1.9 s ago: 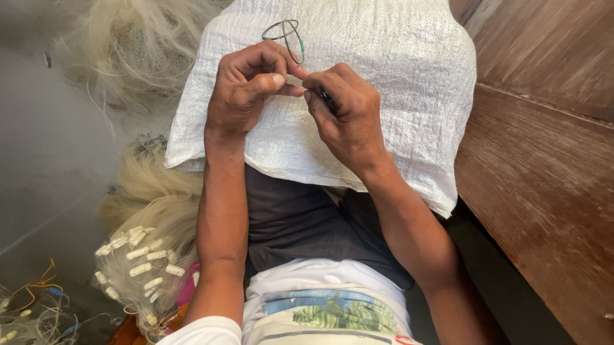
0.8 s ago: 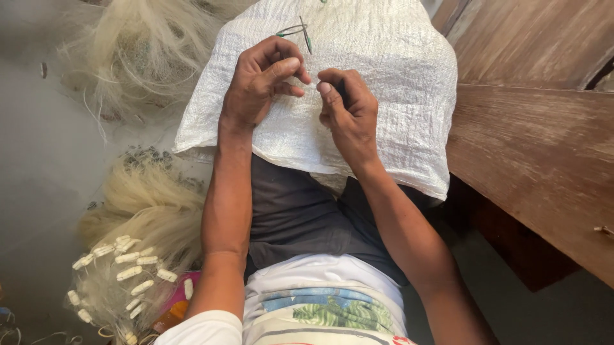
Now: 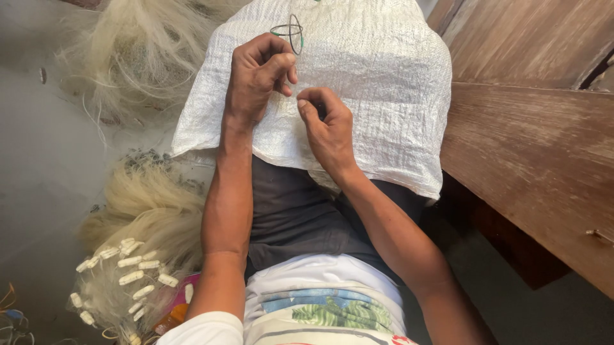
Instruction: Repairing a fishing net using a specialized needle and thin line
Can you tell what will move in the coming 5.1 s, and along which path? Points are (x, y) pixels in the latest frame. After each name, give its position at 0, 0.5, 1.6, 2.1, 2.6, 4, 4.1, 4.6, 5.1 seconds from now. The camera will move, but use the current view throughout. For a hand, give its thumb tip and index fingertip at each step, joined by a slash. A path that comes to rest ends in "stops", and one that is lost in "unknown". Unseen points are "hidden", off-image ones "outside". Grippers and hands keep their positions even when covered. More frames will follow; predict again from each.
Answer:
black netting needle: (321, 110) (314, 115) (337, 100) stops
black-handled scissors: hidden hidden hidden hidden (489, 252) (304, 105) stops
clear net line with wire rings: (291, 38) (291, 38) (294, 29) (285, 28) (294, 30) (305, 38) (301, 37) (303, 41) (304, 43)
left hand: (294, 56)/(293, 63) (293, 54)/(292, 63) (297, 62)/(303, 59) (294, 61)/(292, 59) (297, 63)/(300, 59) (303, 72)/(306, 66) (301, 70)/(302, 64) (302, 74)/(305, 68) (303, 76)/(304, 68)
right hand: (302, 102)/(298, 101) (304, 103)/(296, 104) (383, 181)/(385, 170) (537, 231)/(561, 230) (480, 271)/(502, 242) (302, 121)/(306, 95) (302, 122)/(304, 96) (301, 121)/(306, 93) (302, 120)/(306, 91)

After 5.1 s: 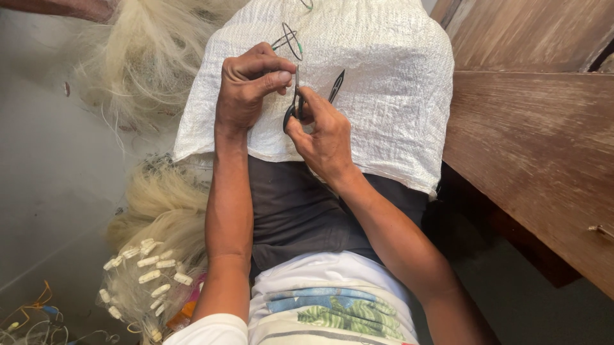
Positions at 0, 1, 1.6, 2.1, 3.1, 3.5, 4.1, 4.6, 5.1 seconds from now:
black netting needle: (335, 92) (335, 92) (335, 92) (335, 92) (349, 79) (346, 95) (350, 69) (336, 71) (318, 75)
black-handled scissors: (296, 103) (520, 247) hidden hidden hidden hidden hidden hidden hidden
clear net line with wire rings: (290, 42) (255, 12) (256, 18) (246, 13) (288, 14) (294, 31) (280, 19) (264, 23) (242, 27)
left hand: (291, 76)/(293, 68) (236, 35)/(248, 35) (227, 47)/(236, 62) (239, 54)/(233, 68) (276, 59)/(266, 68) (271, 59)/(290, 53) (272, 57)/(276, 52) (256, 68)/(257, 66) (235, 74)/(238, 72)
right hand: (296, 119)/(298, 90) (508, 246)/(530, 227) (582, 219)/(588, 203) (312, 103)/(341, 79) (327, 72)/(332, 77) (324, 88)/(327, 90) (327, 61)/(330, 68) (311, 66)/(316, 71) (290, 70)/(294, 77)

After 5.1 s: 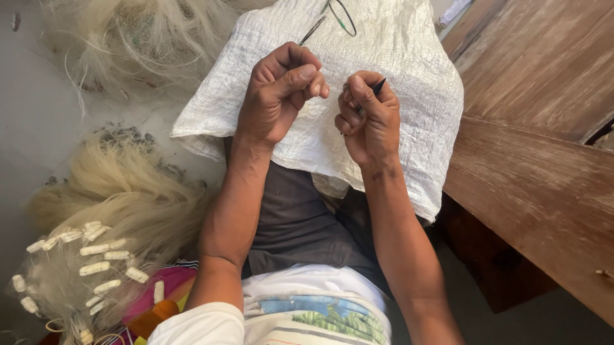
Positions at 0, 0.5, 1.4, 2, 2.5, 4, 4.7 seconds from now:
black netting needle: (374, 91) (525, 81) (387, 96) (395, 70) (415, 108) (415, 101) (417, 100)
clear net line with wire rings: (328, 26) (308, 21) (316, 13) (337, 2) (373, 37) stops
left hand: (313, 71)/(314, 69) (295, 64)/(299, 61) (296, 43)/(296, 53) (313, 31)/(316, 31) (350, 51)/(335, 64) (356, 59)/(362, 61) (374, 93)/(373, 82)
right hand: (354, 80)/(355, 87) (541, 77)/(554, 55) (353, 87)/(355, 91) (368, 61)/(369, 69) (390, 102)/(388, 106) (388, 98)/(385, 105) (391, 96)/(388, 103)

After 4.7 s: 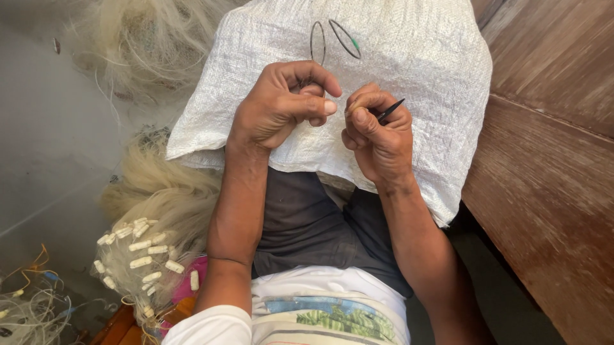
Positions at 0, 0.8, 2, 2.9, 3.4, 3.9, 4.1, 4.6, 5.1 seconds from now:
left hand: (337, 109)/(336, 95) (329, 90)/(331, 92) (329, 87)/(331, 87) (330, 81)/(331, 78) (327, 84)/(325, 81) (324, 85)/(323, 82) stops

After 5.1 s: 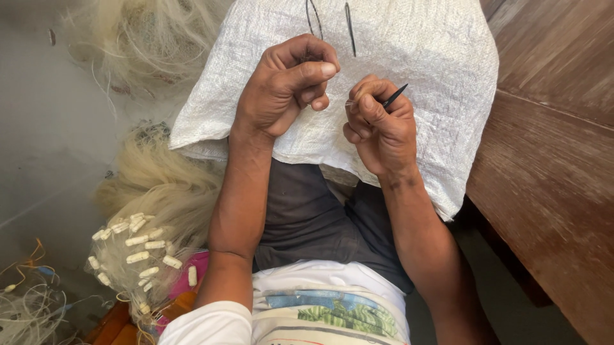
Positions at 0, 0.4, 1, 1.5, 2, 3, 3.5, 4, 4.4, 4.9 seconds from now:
clear net line with wire rings: (332, 27) (334, 24) (335, 24) (327, 20) (326, 16) (322, 15) (322, 10) (320, 9) (316, 10) (322, 14)
left hand: (333, 70)/(332, 63) (334, 68)/(333, 62) (336, 67)/(334, 64) (320, 51)/(327, 55) (316, 50)/(321, 54) (290, 25)/(315, 54) (304, 51)/(301, 53) (302, 57)/(299, 53) (303, 61)/(287, 52) (307, 62)/(295, 58)

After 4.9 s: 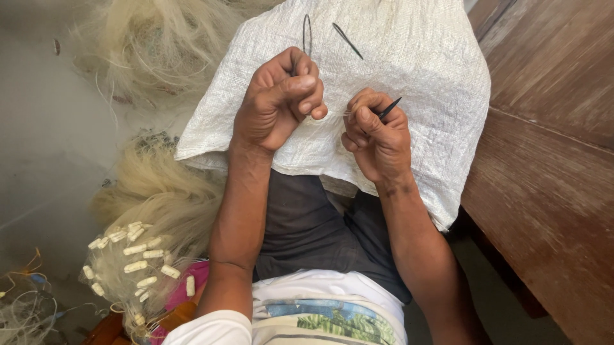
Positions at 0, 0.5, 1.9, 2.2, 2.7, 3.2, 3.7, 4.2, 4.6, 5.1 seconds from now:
black netting needle: (386, 112) (389, 112) hidden (298, 144) (341, 113) (172, 189) (313, 124) (289, 121) (271, 119) (331, 114)
clear net line with wire rings: (327, 39) (338, 42) (305, 77) (301, 72) (307, 60) (307, 57) (305, 56) (315, 63) (310, 50) (317, 51)
left hand: (313, 82)/(302, 78) (321, 92)/(325, 84) (296, 114)/(303, 116) (289, 119)/(302, 112) (297, 112)/(311, 101) (293, 107)/(304, 101) (291, 104)/(308, 99) (307, 109)/(308, 103) (295, 107)/(303, 95) (310, 115)/(316, 99)
right hand: (359, 110)/(357, 113) (365, 109)/(360, 111) (368, 149)/(345, 133) (301, 153)/(294, 129) (340, 125)/(332, 100) (195, 181)/(197, 180) (311, 115)/(295, 117) (329, 121)/(325, 150) (266, 129)/(262, 120) (333, 96)/(331, 100)

